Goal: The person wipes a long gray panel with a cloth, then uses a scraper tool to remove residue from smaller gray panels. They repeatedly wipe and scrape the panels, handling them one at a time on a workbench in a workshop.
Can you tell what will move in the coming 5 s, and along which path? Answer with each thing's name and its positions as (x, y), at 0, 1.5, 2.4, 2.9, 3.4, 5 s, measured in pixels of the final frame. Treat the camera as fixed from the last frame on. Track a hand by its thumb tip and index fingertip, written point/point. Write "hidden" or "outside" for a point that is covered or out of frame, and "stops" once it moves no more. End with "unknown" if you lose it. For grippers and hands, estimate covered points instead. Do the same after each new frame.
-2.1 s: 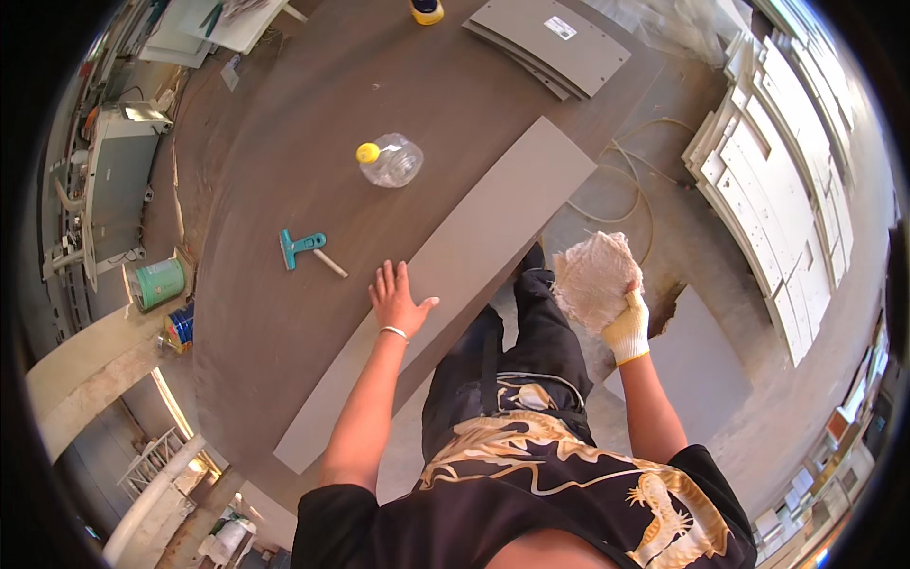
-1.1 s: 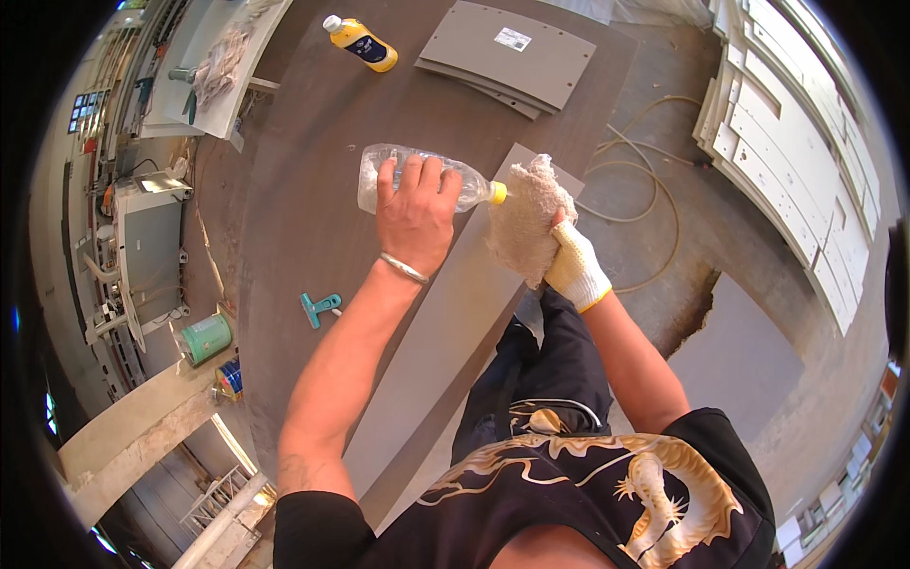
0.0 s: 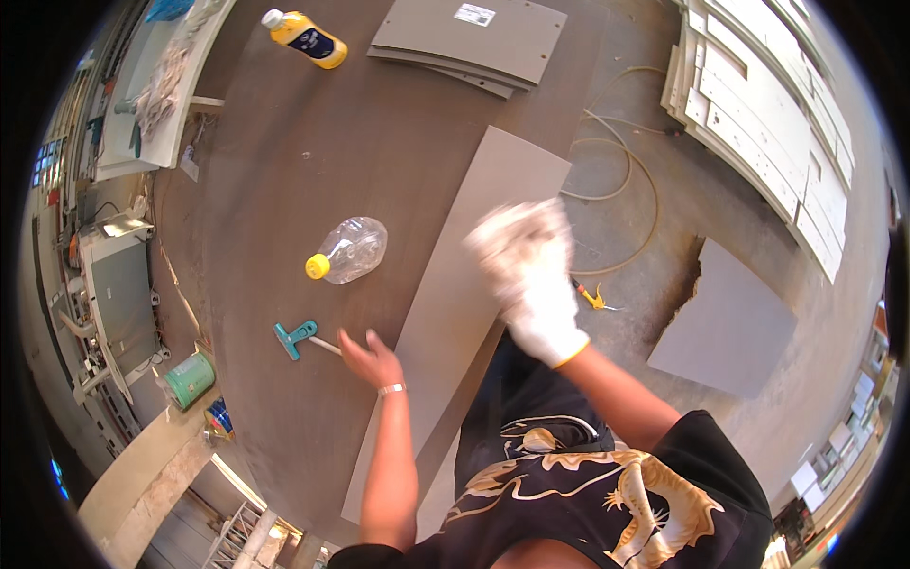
long gray panel: (449, 310) (447, 321) (449, 316) (434, 324) (424, 362) (421, 435)
beige wiping cloth: (518, 245) (437, 241) (537, 187) (528, 211) (510, 250) (395, 397)
left hand: (370, 331)/(338, 328) (378, 382)/(354, 378) (375, 377)/(351, 372) (369, 374)/(345, 371) (372, 377)/(347, 373) (395, 468)/(374, 468)
right hand: (509, 293)/(499, 263) (442, 231)/(420, 204) (528, 213)/(512, 185) (518, 246)/(503, 218) (515, 274)/(491, 258) (412, 414)/(390, 402)

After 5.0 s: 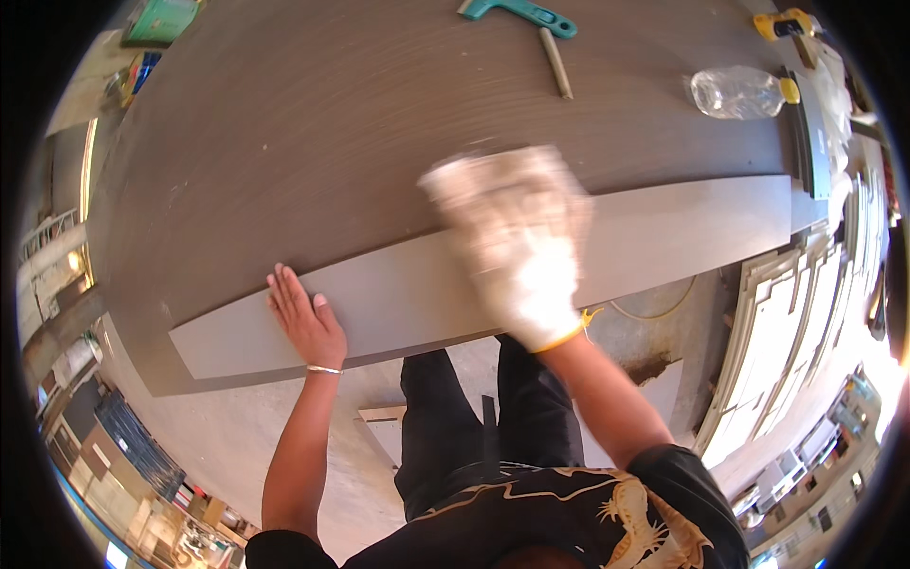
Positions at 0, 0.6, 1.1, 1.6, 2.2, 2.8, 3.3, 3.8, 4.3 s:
long gray panel: (448, 282) (419, 287) (424, 263) (416, 276) (349, 305) (292, 323) (277, 284) (281, 296) (305, 336)
beige wiping cloth: (505, 202) (319, 269) (392, 324) (528, 289) (438, 239) (201, 307) (184, 337) (205, 371) (218, 296)
left hand: (316, 295)/(284, 268) (304, 302)/(274, 275) (317, 299)/(301, 259) (325, 305)/(300, 266) (253, 351)/(225, 333) (304, 351)/(286, 330) (314, 347)/(298, 323) stops
right hand: (491, 245)/(492, 200) (318, 311)/(304, 282) (402, 342)/(384, 317) (495, 318)/(490, 283) (445, 268)/(401, 229) (224, 326)/(196, 309) (201, 356)/(189, 349) (215, 383)/(208, 379) (247, 321)/(228, 316)

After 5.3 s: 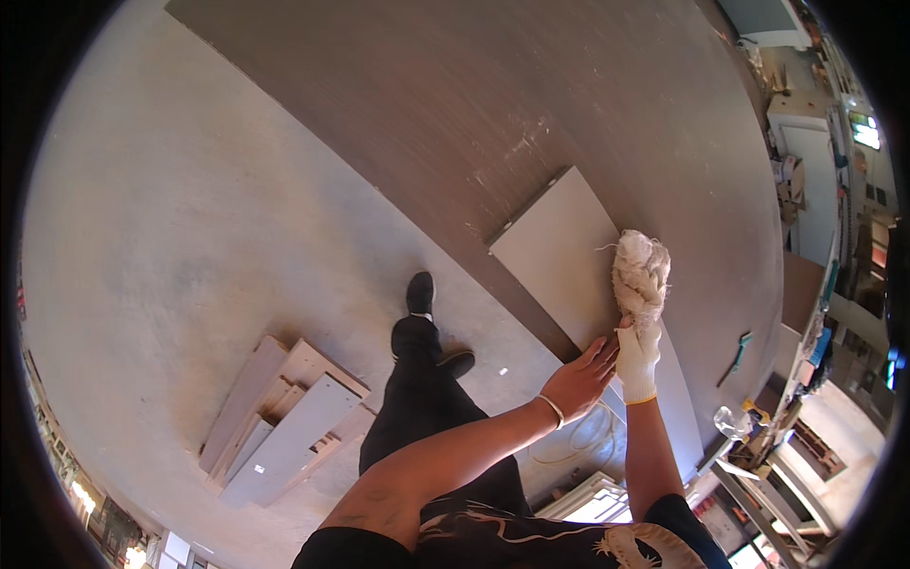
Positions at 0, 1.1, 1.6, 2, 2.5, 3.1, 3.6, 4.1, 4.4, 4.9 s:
long gray panel: (620, 363) (609, 344) (592, 352) (583, 348) (581, 328) (568, 320) (568, 339) (567, 358) (556, 355) (556, 364)
beige wiping cloth: (641, 275) (595, 329) (646, 414) (536, 298) (628, 375) (676, 426) (652, 404) (638, 397) (676, 423) (676, 444)
left hand: (600, 383)/(613, 356) (581, 215)/(600, 181) (566, 212)/(597, 192) (556, 193)/(577, 171) (527, 167)/(552, 137) (587, 275)/(610, 239) unknown
right hand: (623, 326)/(624, 308) (565, 346)/(588, 318) (620, 410)/(643, 397) (505, 337)/(525, 300) (618, 385)/(638, 367) (659, 422)/(672, 410) (639, 420)/(652, 402) (625, 418)/(637, 395) (663, 422)/(680, 412) (658, 449)/(675, 438)

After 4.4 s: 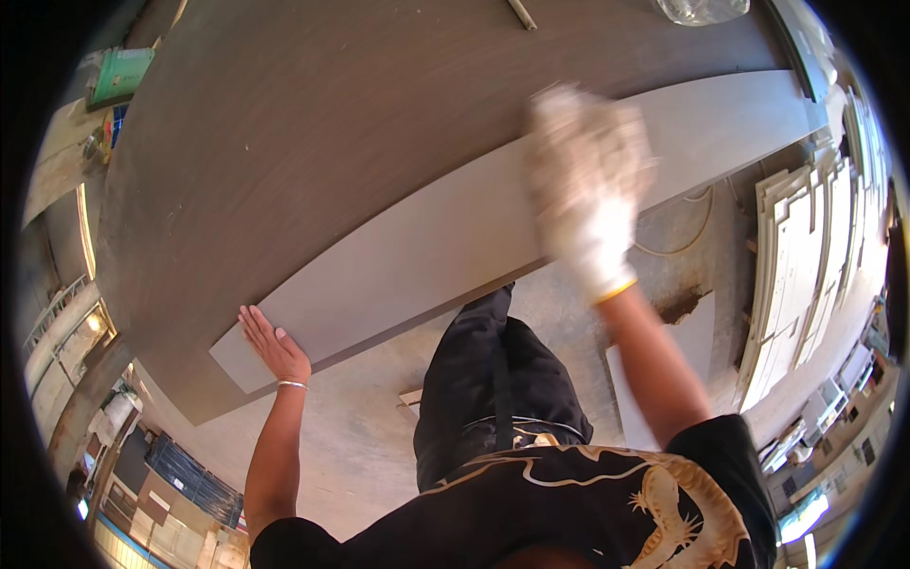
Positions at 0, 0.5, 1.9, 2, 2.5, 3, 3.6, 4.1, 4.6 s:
long gray panel: (491, 216) (496, 225) (488, 201) (481, 210) (530, 178) (530, 178) (530, 178) (567, 115) (548, 126)
beige wiping cloth: (586, 154) (690, 135) (569, 144) (569, 145) (447, 252) (450, 208) (783, 117) (714, 158) (811, 167)
left hand: (278, 327)/(250, 305) (462, 277)/(477, 249) (438, 281)/(451, 250) (440, 279)/(454, 249) (431, 329)/(425, 329) (447, 353)/(449, 353) (497, 287)/(479, 240) (501, 256)/(467, 190) (524, 251)/(494, 183)
right hand: (559, 187)/(556, 144) (673, 177)/(673, 134) (557, 196)/(533, 160) (556, 199)/(531, 161) (445, 302)/(414, 272) (443, 251)/(420, 210) (747, 117)/(748, 93) (682, 202)/(678, 166) (817, 167)/(804, 159)

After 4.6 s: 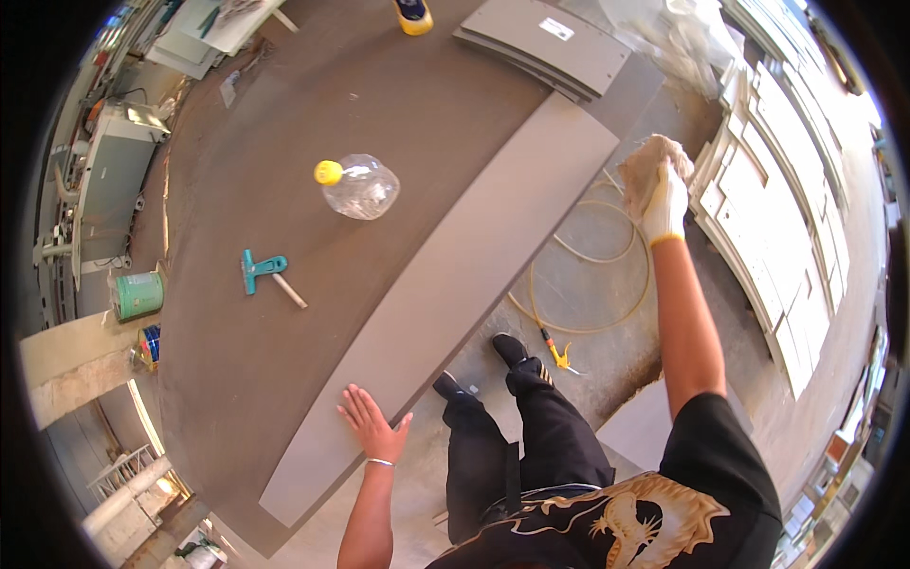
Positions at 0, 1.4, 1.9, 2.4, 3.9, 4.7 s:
long gray panel: (444, 282) (508, 288) (497, 174) (577, 228) (653, 234) (411, 450)
beige wiping cloth: (653, 171) (398, 200) stops
left hand: (409, 416)/(358, 388) (468, 546)/(437, 547) outside outside outside outside
right hand: (670, 157)/(655, 160) (523, 466)/(489, 414) (551, 474)/(499, 453) (567, 489)/(538, 455) (514, 557)/(507, 521) (570, 343)/(540, 339)

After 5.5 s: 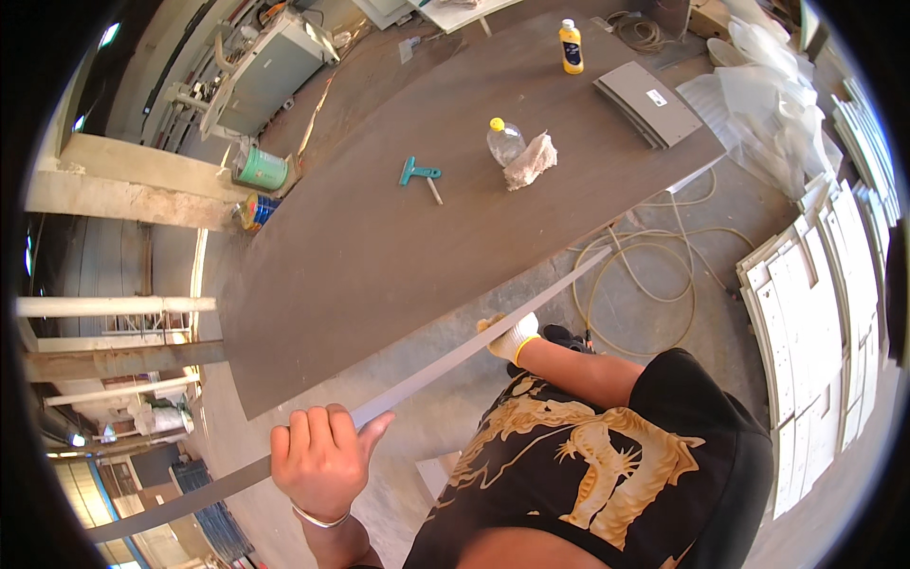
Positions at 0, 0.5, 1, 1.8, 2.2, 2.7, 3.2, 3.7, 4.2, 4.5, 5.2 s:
long gray panel: (401, 393) (404, 444) (470, 424) (484, 495) (485, 510) (493, 543) (492, 538) (498, 532) (499, 531) (495, 532) (489, 524)
left hand: (383, 409)/(329, 427) (412, 424)/(375, 442) (459, 439)/(447, 445) (440, 508)/(460, 509) (447, 525)/(463, 524) (469, 556)/(483, 554) (470, 558)/(481, 555) (487, 545)/(483, 551) (496, 541)/(490, 548) (501, 534)/(492, 542) (485, 514)/(494, 507)
right hand: (490, 304)/(481, 310) (528, 349)/(531, 344) (550, 335)/(549, 333) (477, 375)/(477, 378) (435, 398)/(439, 397) (405, 444)/(415, 438) (419, 436)/(424, 435) (443, 435)/(445, 440) (446, 435)/(447, 437) (467, 459)/(467, 452) (476, 533)/(465, 537)

